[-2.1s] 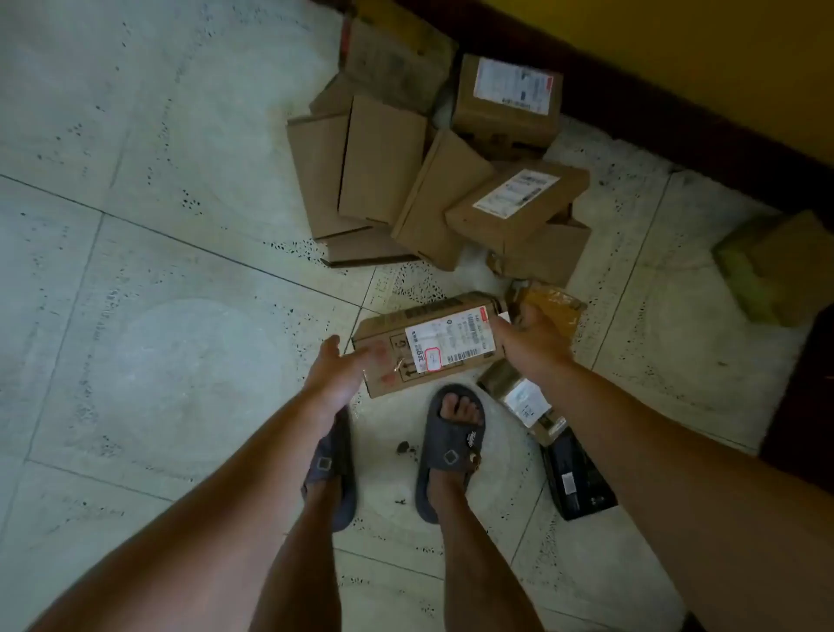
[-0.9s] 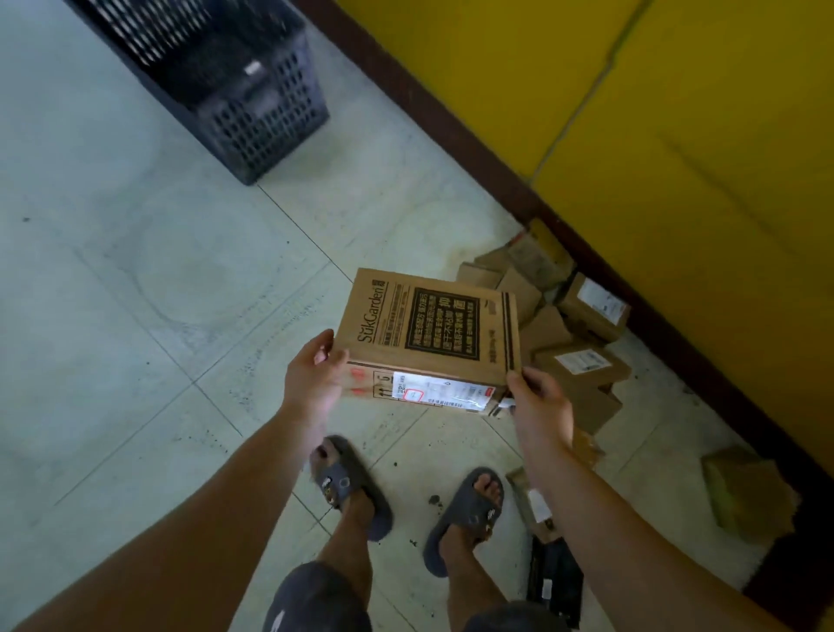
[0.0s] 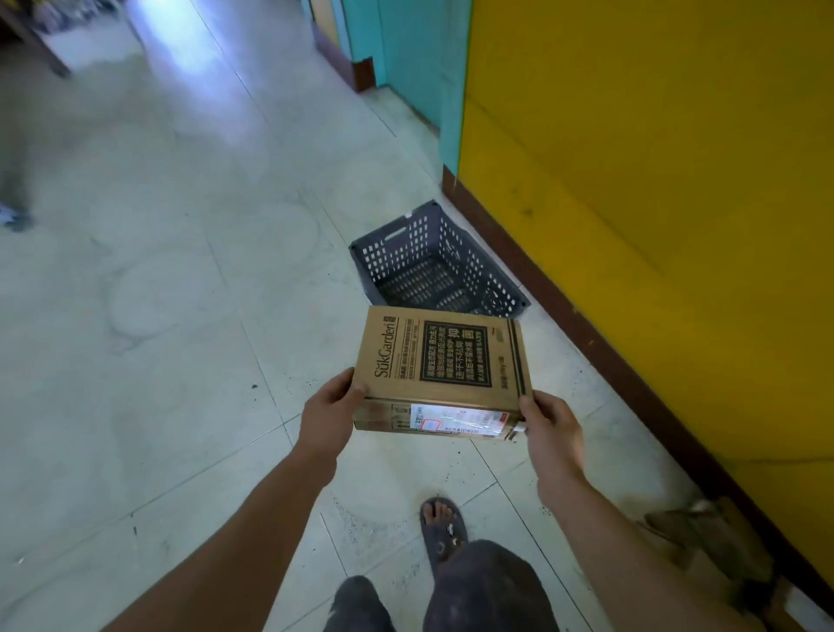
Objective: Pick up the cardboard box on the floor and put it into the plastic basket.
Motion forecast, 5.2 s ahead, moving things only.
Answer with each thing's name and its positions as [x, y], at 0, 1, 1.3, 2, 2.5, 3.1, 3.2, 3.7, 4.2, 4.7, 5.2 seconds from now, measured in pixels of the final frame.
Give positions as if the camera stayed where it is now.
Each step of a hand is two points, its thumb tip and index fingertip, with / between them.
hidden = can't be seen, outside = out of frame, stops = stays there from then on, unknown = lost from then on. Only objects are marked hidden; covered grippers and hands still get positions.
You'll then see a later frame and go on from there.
large SukGarden cardboard box: [443, 369] [394, 206] [418, 221] [431, 273] stops
left hand: [364, 384]/[376, 365] [347, 176]/[358, 179] [381, 201]/[385, 201] [404, 262]/[403, 258] [411, 265]/[413, 265] [418, 248]/[423, 253] [427, 238]/[431, 242] [438, 251]/[444, 262] [520, 488]/[523, 498] outside outside
right hand: [529, 395]/[525, 387] [424, 234]/[426, 228] [435, 245]/[440, 240] [435, 299]/[442, 300] [432, 298]/[439, 292] [430, 281]/[432, 275] [433, 276]/[434, 268] [425, 291]/[435, 290] [480, 547]/[495, 548] outside outside

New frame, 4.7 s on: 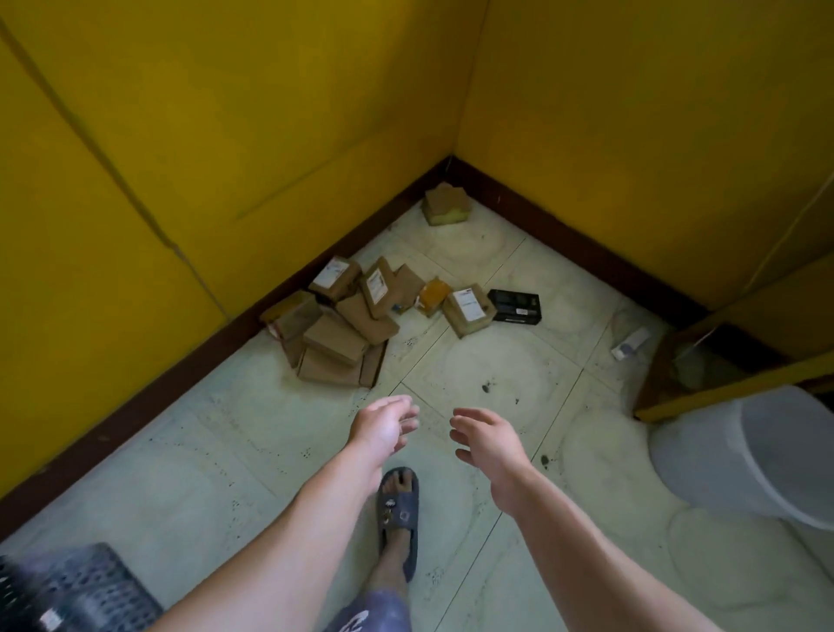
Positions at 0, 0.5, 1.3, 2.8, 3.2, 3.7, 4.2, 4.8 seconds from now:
small taped cardboard box with white label: [468, 309] [468, 309] [468, 309] [458, 264] [433, 266] [344, 398] outside outside
left hand: [404, 401]/[412, 395] [484, 274]/[488, 277] [475, 253]/[477, 255] [455, 264]/[431, 267] [435, 273]/[412, 272] [374, 426]/[351, 434] outside outside
right hand: [455, 420]/[449, 411] [539, 276]/[531, 276] [513, 250]/[508, 252] [474, 246]/[473, 239] [454, 246]/[450, 240] [373, 362]/[372, 363] [147, 579]/[129, 591] outside

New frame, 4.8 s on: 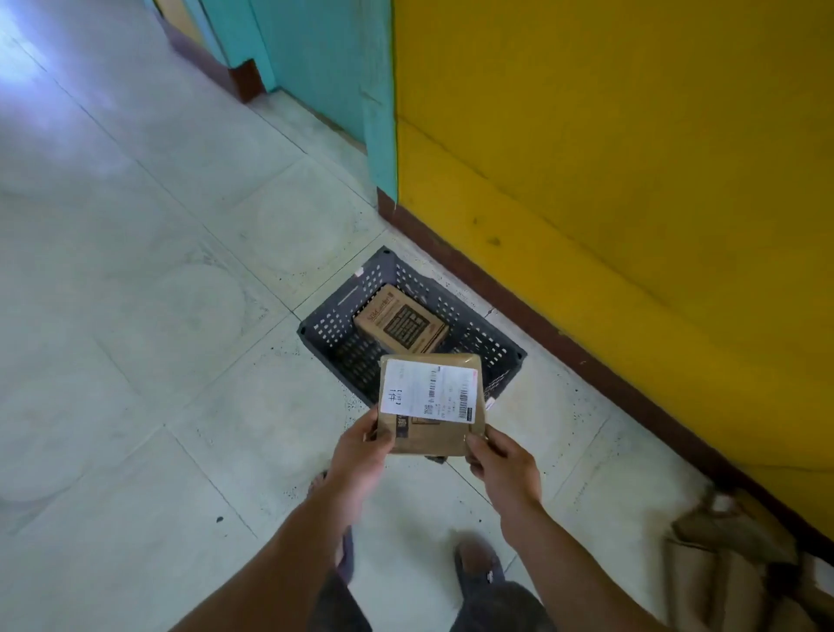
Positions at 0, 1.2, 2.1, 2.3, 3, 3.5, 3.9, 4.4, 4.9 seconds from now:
small taped cardboard box with white label: [431, 404] [444, 370] [461, 361] stops
left hand: [392, 418]/[401, 405] [418, 373]/[428, 365] [443, 369]/[444, 375] [445, 369]/[448, 374] [560, 426]/[564, 433] outside outside outside outside
right hand: [475, 431]/[471, 422] [447, 389]/[451, 395] [454, 381]/[450, 384] [452, 384]/[448, 383] [586, 511]/[578, 500] outside outside outside outside

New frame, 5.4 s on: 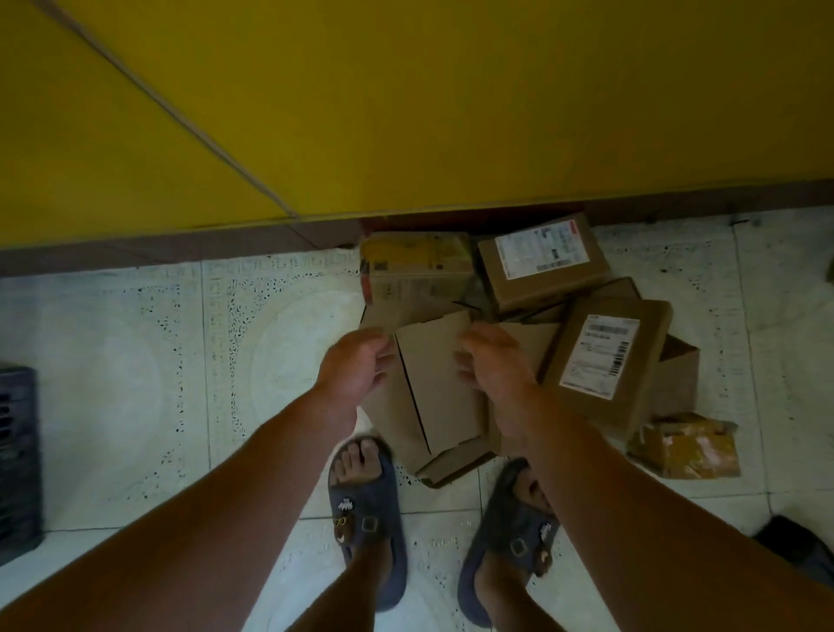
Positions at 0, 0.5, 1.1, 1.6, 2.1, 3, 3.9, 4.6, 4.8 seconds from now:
cardboard box with yellow side: [417, 270] [418, 272] [355, 357] outside outside outside outside outside outside
left hand: [387, 334]/[395, 332] [387, 269]/[376, 260] [263, 400]/[264, 384] outside unknown
right hand: [460, 340]/[459, 330] [446, 284]/[458, 265] [423, 396]/[422, 359] outside outside outside outside outside outside

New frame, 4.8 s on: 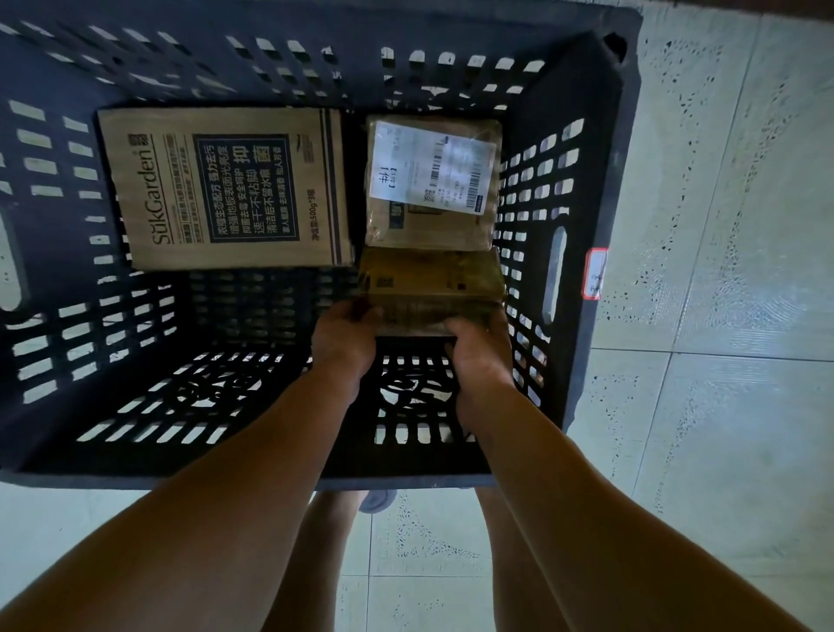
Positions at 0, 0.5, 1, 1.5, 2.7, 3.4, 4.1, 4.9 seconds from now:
left hand: [379, 305]/[375, 297] [367, 282]/[377, 284] [408, 302]/[418, 291] unknown
right hand: [442, 318]/[470, 297] [439, 317]/[439, 285] [500, 341]/[473, 307] unknown

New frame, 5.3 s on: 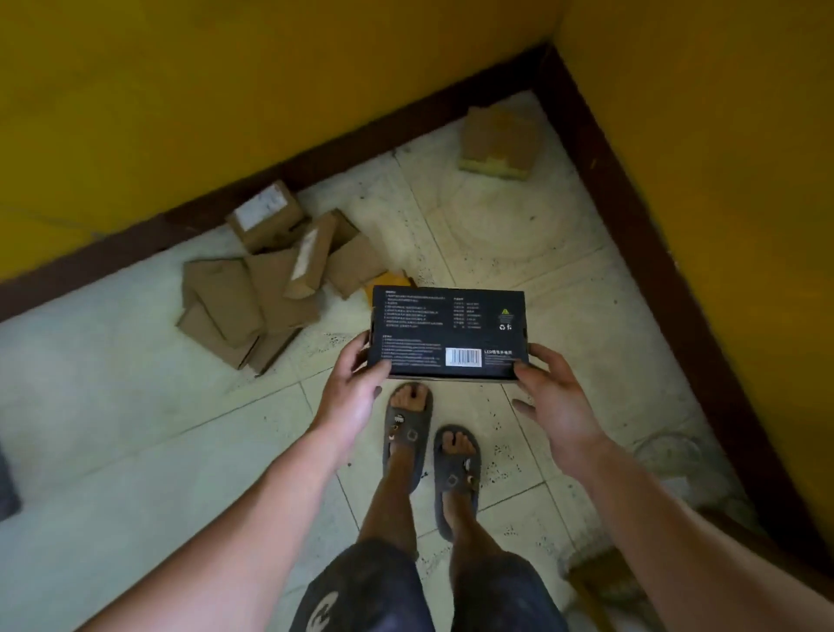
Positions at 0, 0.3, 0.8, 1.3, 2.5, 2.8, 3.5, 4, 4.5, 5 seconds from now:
black box with barcode: [448, 334] [316, 369] outside outside outside outside outside outside outside outside
left hand: [391, 360]/[376, 329] [218, 443]/[203, 398] outside outside outside outside outside outside outside outside
right hand: [517, 364]/[518, 343] [398, 394]/[401, 356] outside outside outside outside outside outside outside outside

